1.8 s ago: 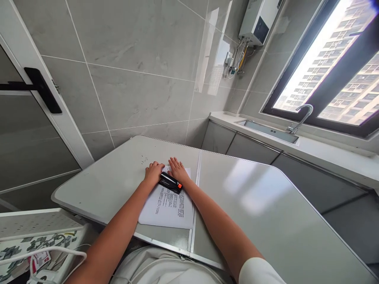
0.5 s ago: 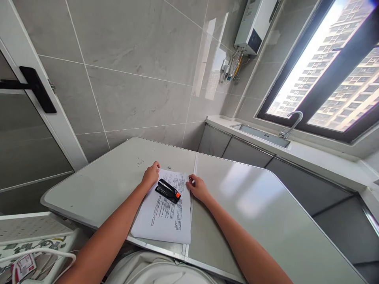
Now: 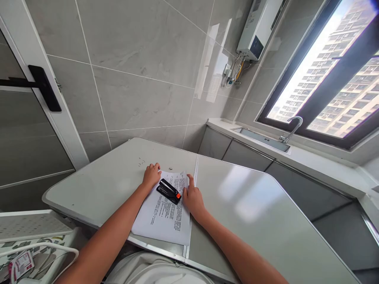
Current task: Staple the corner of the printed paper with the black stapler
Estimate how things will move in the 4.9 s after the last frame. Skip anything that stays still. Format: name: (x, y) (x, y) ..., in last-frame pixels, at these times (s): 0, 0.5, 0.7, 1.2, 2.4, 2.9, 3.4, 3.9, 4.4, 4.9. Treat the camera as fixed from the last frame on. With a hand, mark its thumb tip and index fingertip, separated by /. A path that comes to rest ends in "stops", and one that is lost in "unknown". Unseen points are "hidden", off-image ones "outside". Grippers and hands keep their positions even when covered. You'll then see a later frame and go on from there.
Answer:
black stapler with orange button: (169, 191) (174, 194) (181, 197) (189, 197) (192, 188) (192, 188) (192, 188) (196, 184) (193, 189) (195, 184)
printed white paper sheets: (165, 207) (170, 209) (177, 213) (192, 212) stops
left hand: (160, 171)/(160, 169) (162, 173)/(162, 171) (163, 173)/(164, 172) (177, 185)/(179, 187) (181, 192)/(182, 188) (181, 192)/(182, 188) (180, 194)/(181, 190) (185, 187)/(185, 172) (179, 174)/(184, 180) (176, 177)/(178, 176)
right hand: (186, 189)/(186, 178) (190, 200)/(186, 197) (197, 202)/(195, 201) (208, 192)/(207, 193) (198, 190)/(201, 188) (200, 189)/(201, 191) (197, 191)/(199, 183) (205, 188)/(201, 183) (197, 195)/(190, 193) (206, 189)/(200, 184)

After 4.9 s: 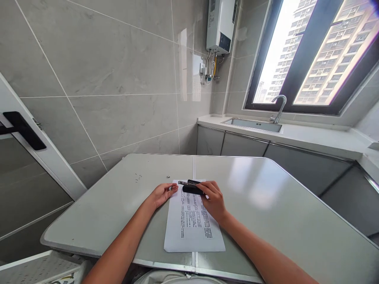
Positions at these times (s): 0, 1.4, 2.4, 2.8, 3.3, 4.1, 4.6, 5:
black stapler with orange button: (193, 188) (191, 205) (194, 204) (194, 204) (194, 204) (194, 204) (196, 194) (196, 195)
left hand: (174, 186)/(175, 184) (183, 195)/(185, 198) (169, 181)/(173, 175) (168, 184)/(174, 181) (167, 183)/(173, 183) (168, 183)/(171, 184) (177, 182)/(177, 181) (185, 196)/(186, 194)
right hand: (204, 190)/(196, 187) (186, 202)/(181, 198) (222, 181)/(220, 184) (225, 182)/(222, 184) (226, 181)/(222, 179) (199, 191)/(195, 187) (195, 198)/(194, 189) (195, 199)/(194, 190)

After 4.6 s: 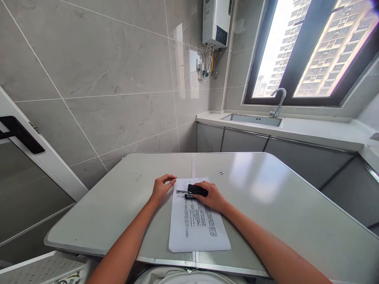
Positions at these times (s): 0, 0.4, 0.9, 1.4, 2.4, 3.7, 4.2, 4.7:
black stapler with orange button: (196, 192) (196, 192) (196, 192) (197, 192) (221, 173) (212, 178) stops
printed white paper sheets: (197, 214) (197, 214) (197, 214) (197, 214) (196, 215) (194, 220) stops
left hand: (176, 180)/(176, 179) (185, 194)/(186, 192) (185, 194)/(187, 192) (178, 194)/(179, 196) (187, 198)/(189, 187) (188, 202)/(191, 191) stops
right hand: (195, 196)/(193, 187) (195, 196)/(193, 188) (195, 196)/(194, 188) (195, 196)/(195, 188) (218, 174)/(219, 170) (214, 179)/(205, 173) stops

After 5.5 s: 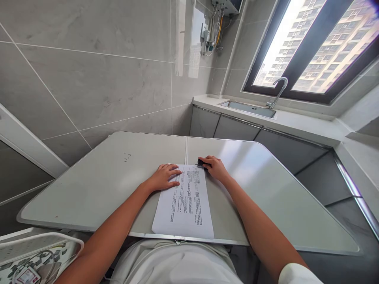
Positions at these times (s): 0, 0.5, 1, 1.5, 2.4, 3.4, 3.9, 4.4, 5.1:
black stapler with orange button: (204, 163) (204, 163) (203, 164) (203, 165) (189, 169) (217, 183) (217, 183) (217, 183) (194, 185)
printed white paper sheets: (184, 200) (184, 200) (184, 200) (184, 200) (182, 197) (220, 201) (220, 201) (219, 201) (195, 202)
left hand: (179, 183)/(182, 174) (179, 183)/(182, 174) (179, 184)/(182, 174) (179, 183)/(182, 174) (173, 170)/(178, 167) (164, 167)/(168, 167) (162, 166)/(167, 167) stops
right hand: (206, 164)/(198, 159) (206, 164)/(198, 159) (205, 164)/(197, 160) (205, 165)/(197, 164) (190, 173)/(192, 170) (214, 189)/(212, 179) (237, 163)/(240, 167) (207, 168)/(207, 162) (181, 170)/(181, 161)

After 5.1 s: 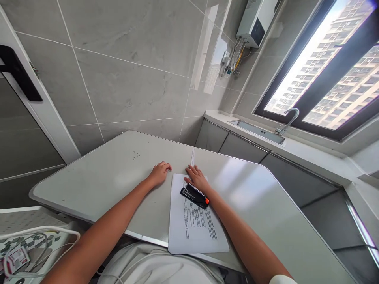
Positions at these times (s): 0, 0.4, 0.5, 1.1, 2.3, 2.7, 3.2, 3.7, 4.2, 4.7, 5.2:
black stapler with orange button: (195, 196) (187, 191) (186, 190) (181, 188) (167, 180) (167, 180) (167, 180) (167, 180) (182, 188) (189, 190) (186, 188)
printed white paper sheets: (195, 214) (187, 210) (187, 209) (179, 205) (164, 196) (164, 196) (164, 196) (162, 197) (180, 206) (188, 208) (189, 207)
small strip of staples: hidden hidden hidden (178, 163) (171, 158) stops
left hand: (166, 168)/(171, 170) (167, 168)/(171, 170) (166, 169)/(169, 171) (154, 200)/(161, 201) (154, 162)/(157, 164) (158, 165)/(162, 163) (156, 163)/(159, 162) (155, 162)/(158, 159) (162, 170)/(163, 171) (173, 190)/(176, 184) (174, 194)/(180, 182)
right hand: (186, 178)/(187, 169) (177, 175)/(176, 168) (177, 175)/(176, 168) (177, 172)/(177, 165) (194, 168)/(194, 174) (205, 173)/(204, 179) (188, 176)/(190, 177) (182, 189)/(179, 187) (199, 197)/(200, 197) (206, 201)/(205, 202) (190, 194)/(189, 190)

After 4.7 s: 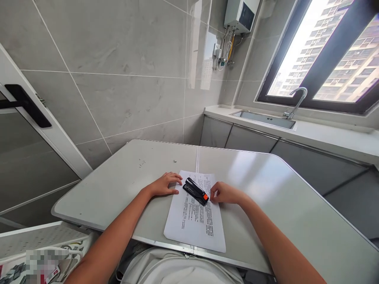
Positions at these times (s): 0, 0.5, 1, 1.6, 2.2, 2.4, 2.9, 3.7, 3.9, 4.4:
black stapler with orange button: (195, 192) (193, 190) (194, 186) (194, 186) (192, 186) (193, 183) (192, 182) (196, 182) (194, 187) (189, 187)
left hand: (179, 193)/(182, 187) (181, 197)/(186, 185) (184, 192)/(186, 187) (184, 193)/(180, 188) (184, 192)/(179, 188) (183, 190)/(184, 178) (176, 171)/(182, 173) (174, 167)/(176, 168) (176, 169)/(177, 168) (185, 190)/(188, 183)
right hand: (215, 201)/(213, 202) (197, 196)/(196, 192) (198, 189)/(199, 182) (201, 187)/(202, 187) (195, 190)/(194, 181) (196, 187)/(194, 182) (199, 187)/(189, 184) (197, 187)/(198, 182) (195, 193)/(196, 187) (187, 193)/(180, 187)

